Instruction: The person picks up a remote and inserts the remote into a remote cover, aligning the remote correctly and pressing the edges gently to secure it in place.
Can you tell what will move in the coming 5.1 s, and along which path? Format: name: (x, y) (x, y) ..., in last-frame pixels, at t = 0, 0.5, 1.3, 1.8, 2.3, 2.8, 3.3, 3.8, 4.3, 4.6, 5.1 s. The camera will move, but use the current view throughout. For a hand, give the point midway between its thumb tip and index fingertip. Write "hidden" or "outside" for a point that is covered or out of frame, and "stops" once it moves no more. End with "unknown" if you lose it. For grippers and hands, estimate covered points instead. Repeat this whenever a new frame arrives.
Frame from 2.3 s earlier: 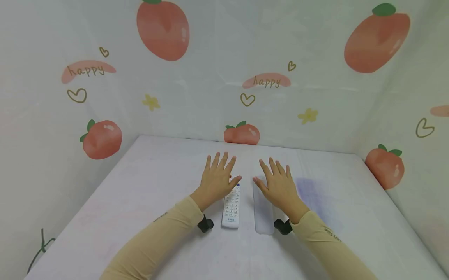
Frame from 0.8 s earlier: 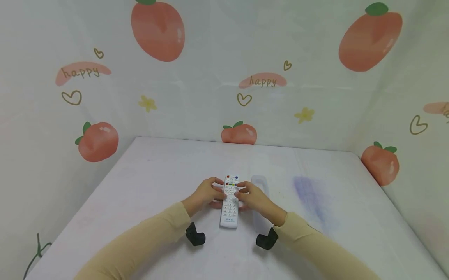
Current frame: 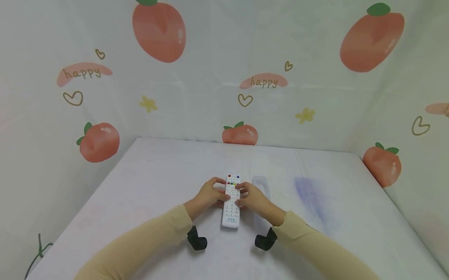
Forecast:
white remote control: (232, 200) (235, 191) (240, 187) (241, 178) (242, 176) (242, 180) stops
left hand: (226, 191) (228, 181) (233, 178) (233, 175) (237, 179) (237, 178) (235, 171) stops
right hand: (233, 197) (236, 187) (243, 188) (244, 179) (244, 176) (247, 171) (245, 174) (246, 174) (250, 173) (258, 172) (267, 176)

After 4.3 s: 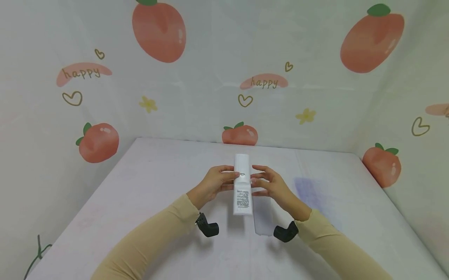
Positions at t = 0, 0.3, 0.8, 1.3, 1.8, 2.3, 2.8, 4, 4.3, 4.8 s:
white remote control: (243, 184) (242, 183) (242, 183) (241, 183) (241, 183) (240, 182) (239, 165) (248, 169) (252, 173) (255, 179)
left hand: (236, 172) (235, 171) (235, 172) (234, 172) (234, 172) (232, 172) (227, 162) (239, 165) (245, 166) (247, 172)
right hand: (250, 174) (258, 172) (267, 176) (265, 187) (266, 186) (265, 188) (266, 188) (268, 189) (266, 189) (264, 186)

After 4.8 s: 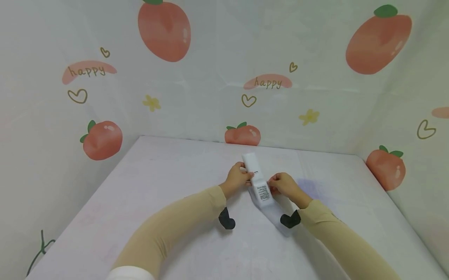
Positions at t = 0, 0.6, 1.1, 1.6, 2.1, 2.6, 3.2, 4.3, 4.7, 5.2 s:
white remote control: (257, 179) (257, 177) (264, 161) (265, 158) (259, 166) (255, 165) (253, 165) (258, 163) (253, 169) (255, 167)
translucent silicone remote cover: (269, 208) (269, 208) (264, 199) (263, 196) (252, 200) (254, 200) (254, 199) (253, 196) (247, 200) (250, 199)
right hand: (266, 186) (259, 181) (265, 166) (266, 165) (259, 172) (256, 169) (262, 171) (257, 167) (252, 172) (253, 169)

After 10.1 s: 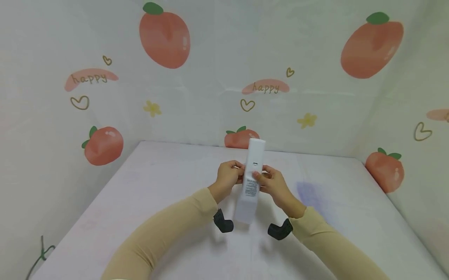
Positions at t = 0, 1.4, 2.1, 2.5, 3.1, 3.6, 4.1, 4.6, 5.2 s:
translucent silicone remote cover: (248, 198) (253, 203) (250, 201) (254, 199) (248, 204) (251, 202) (248, 196) (253, 206) (251, 204)
left hand: (244, 170) (251, 177) (250, 174) (246, 176) (243, 174) (247, 172) (246, 169) (250, 179) (249, 180)

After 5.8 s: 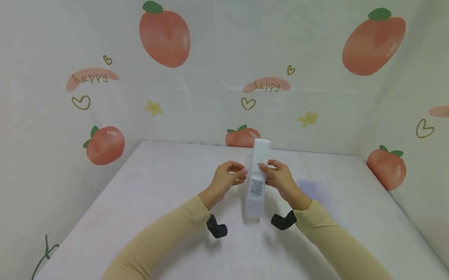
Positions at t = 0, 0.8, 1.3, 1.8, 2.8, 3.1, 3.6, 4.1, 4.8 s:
white remote control: (259, 170) (253, 175) (253, 172) (249, 169) (253, 172) (254, 175) (259, 172) (253, 175) (252, 176)
translucent silicone remote cover: (255, 196) (249, 202) (248, 197) (246, 195) (252, 198) (250, 201) (254, 197) (249, 201) (252, 202)
left hand: (244, 169) (243, 170) (251, 171) (248, 168) (251, 173) (251, 175) (247, 173) (244, 168) (251, 175)
right hand: (259, 165) (253, 170) (254, 166) (255, 170) (256, 165) (253, 169) (258, 166) (250, 170) (250, 169)

